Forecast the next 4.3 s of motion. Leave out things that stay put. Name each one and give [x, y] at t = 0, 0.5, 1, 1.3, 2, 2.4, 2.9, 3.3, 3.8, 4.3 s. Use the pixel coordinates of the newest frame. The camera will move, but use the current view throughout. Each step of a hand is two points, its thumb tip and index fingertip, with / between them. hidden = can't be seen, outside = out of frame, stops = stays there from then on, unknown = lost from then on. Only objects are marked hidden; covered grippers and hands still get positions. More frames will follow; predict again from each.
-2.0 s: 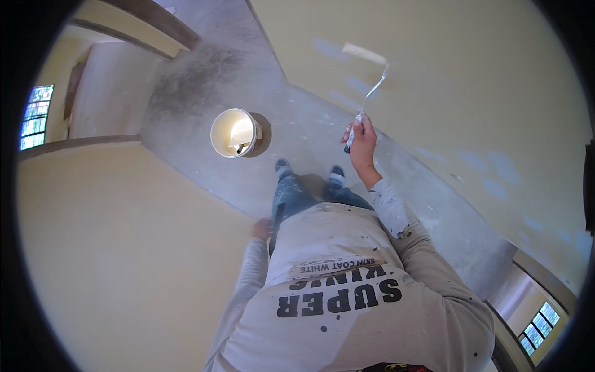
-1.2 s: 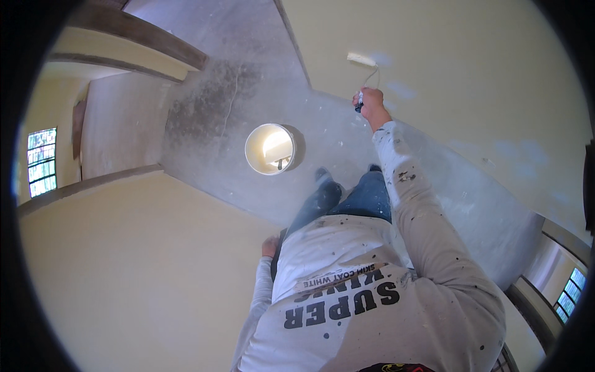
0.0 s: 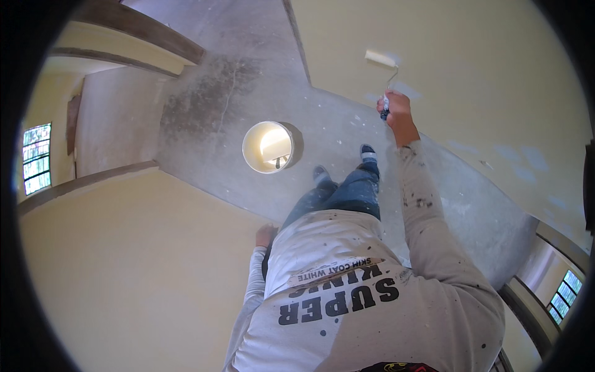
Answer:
small paint roller: [389, 79] [391, 84] [395, 87] [404, 81] [403, 86] [398, 84] [392, 84] [393, 78] [381, 80] [381, 72]
left hand: [273, 227]/[272, 226] [275, 228]/[275, 228] [276, 229]/[278, 227] [277, 229]/[279, 229] [283, 227]/[285, 227] [282, 231]/[282, 231] [282, 236]/[285, 235] [285, 235]/[285, 233] stops
right hand: [386, 93]/[385, 92] [391, 95]/[389, 95] [396, 97]/[393, 98] [404, 97]/[401, 97] [401, 97]/[399, 96] [397, 94]/[395, 93] [392, 92]/[390, 92] [392, 89]/[391, 88] [379, 87]/[378, 87] [379, 82]/[377, 81]

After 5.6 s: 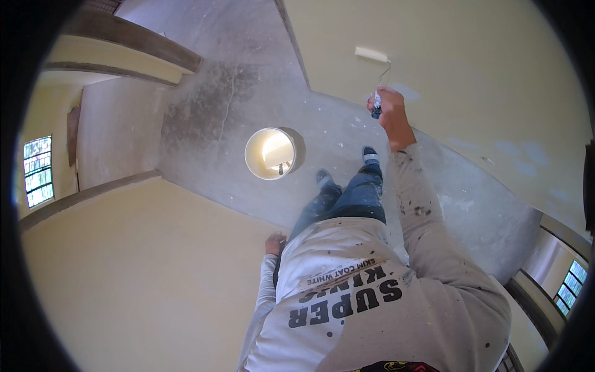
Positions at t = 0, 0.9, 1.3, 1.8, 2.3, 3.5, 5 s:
small paint roller: [380, 77] [395, 91] [410, 86] [418, 87] [408, 86] [383, 77] [404, 111]
left hand: [283, 234]/[284, 233] [283, 236]/[284, 233] [285, 232]/[287, 231] [287, 235]/[288, 234] [291, 239]/[291, 238] [291, 242]/[292, 239] [289, 253]/[288, 251]
right hand: [380, 89]/[377, 88] [394, 99]/[392, 99] [410, 99]/[408, 99] [417, 102]/[414, 103] [408, 98]/[404, 98] [381, 87]/[379, 87] [402, 120]/[400, 120]

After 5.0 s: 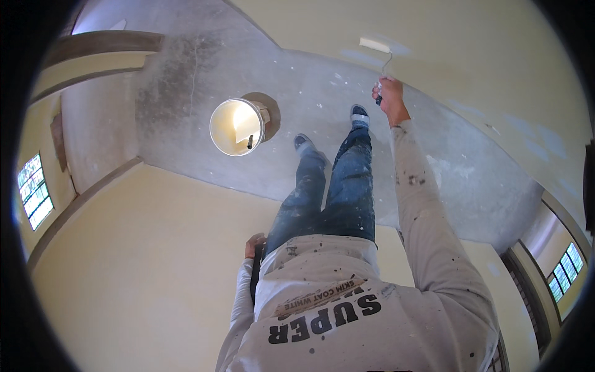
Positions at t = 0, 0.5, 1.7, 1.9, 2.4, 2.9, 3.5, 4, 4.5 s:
small paint roller: [383, 67] [376, 64] [390, 71] [399, 71] [399, 74] [407, 76] [417, 76] [407, 79] [411, 71]
right hand: [381, 78]/[378, 79] [372, 74]/[369, 75] [389, 81]/[385, 80] [399, 85]/[396, 82] [398, 84]/[395, 84] [409, 90]/[406, 87] [419, 92]/[415, 89] [407, 89]/[404, 88] [412, 87]/[408, 85]

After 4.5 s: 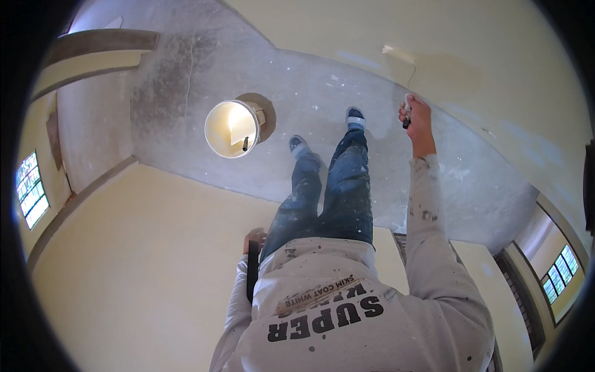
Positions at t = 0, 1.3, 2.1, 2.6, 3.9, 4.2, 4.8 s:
small paint roller: [408, 80] [391, 72] [377, 65] [371, 67] [390, 97] [393, 75] [386, 69]
left hand: [262, 231]/[264, 229] [264, 232]/[266, 228] [263, 234]/[265, 230] [264, 234]/[266, 231] [309, 216]/[304, 212] [308, 229]/[308, 226] [311, 233]/[310, 230]
right hand: [408, 96]/[405, 94] [391, 87]/[389, 88] [375, 81]/[373, 81] [370, 78]/[368, 78] [388, 114]/[386, 117] [390, 88]/[388, 89] [384, 83]/[382, 83]

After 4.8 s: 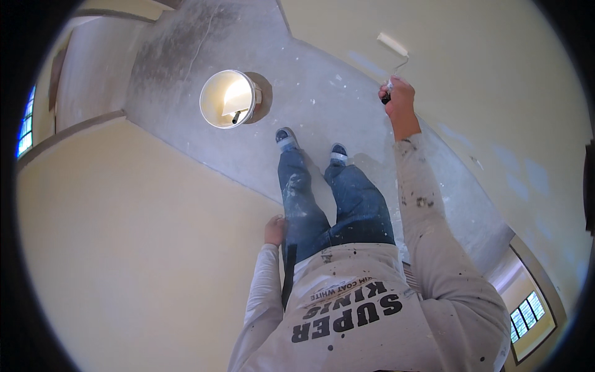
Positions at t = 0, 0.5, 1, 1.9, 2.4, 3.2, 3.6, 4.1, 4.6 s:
small paint roller: [397, 65] [386, 66] [392, 76] [366, 106] [291, 97] [240, 92] [240, 100] [262, 82] [258, 86]
left hand: [282, 219]/[281, 216] [282, 224]/[282, 222] [279, 226]/[279, 224] [298, 219]/[293, 222] [278, 191]/[273, 192] [290, 181]/[284, 189] [295, 183]/[289, 196] stops
right hand: [393, 77]/[391, 77] [382, 76]/[381, 76] [389, 83]/[388, 83] [363, 128]/[362, 129] [303, 118]/[303, 114] [264, 102]/[268, 101] [251, 102]/[253, 104] [272, 94]/[271, 93] [262, 98]/[262, 98]

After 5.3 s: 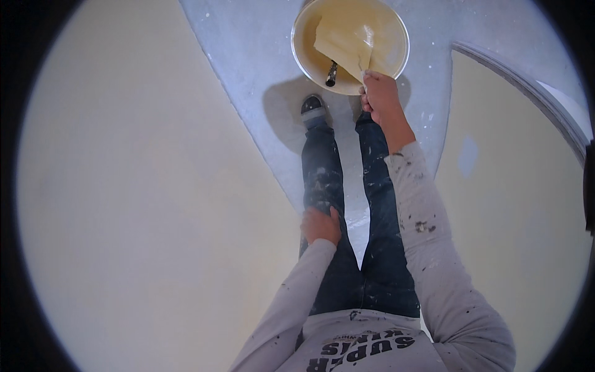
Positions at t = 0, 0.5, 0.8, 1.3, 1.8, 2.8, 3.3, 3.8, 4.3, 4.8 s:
small paint roller: [363, 60] [363, 70] [368, 64] [437, 219] [432, 226] [456, 173] [457, 171] [456, 171] [455, 174] [454, 179]
left hand: [331, 210]/[313, 213] [330, 208]/[311, 211] [322, 203]/[303, 205] [321, 231]/[320, 221] [344, 277]/[333, 271] [419, 199]/[422, 189] [419, 188]/[423, 177] [418, 182]/[422, 170] stops
right hand: [361, 78]/[359, 78] [367, 91]/[362, 96] [365, 81]/[359, 85] [414, 261]/[416, 241] [419, 235]/[418, 229] [447, 175]/[446, 175] [450, 174]/[448, 173] [449, 175]/[447, 172] [447, 177]/[446, 173] [446, 183]/[446, 179]

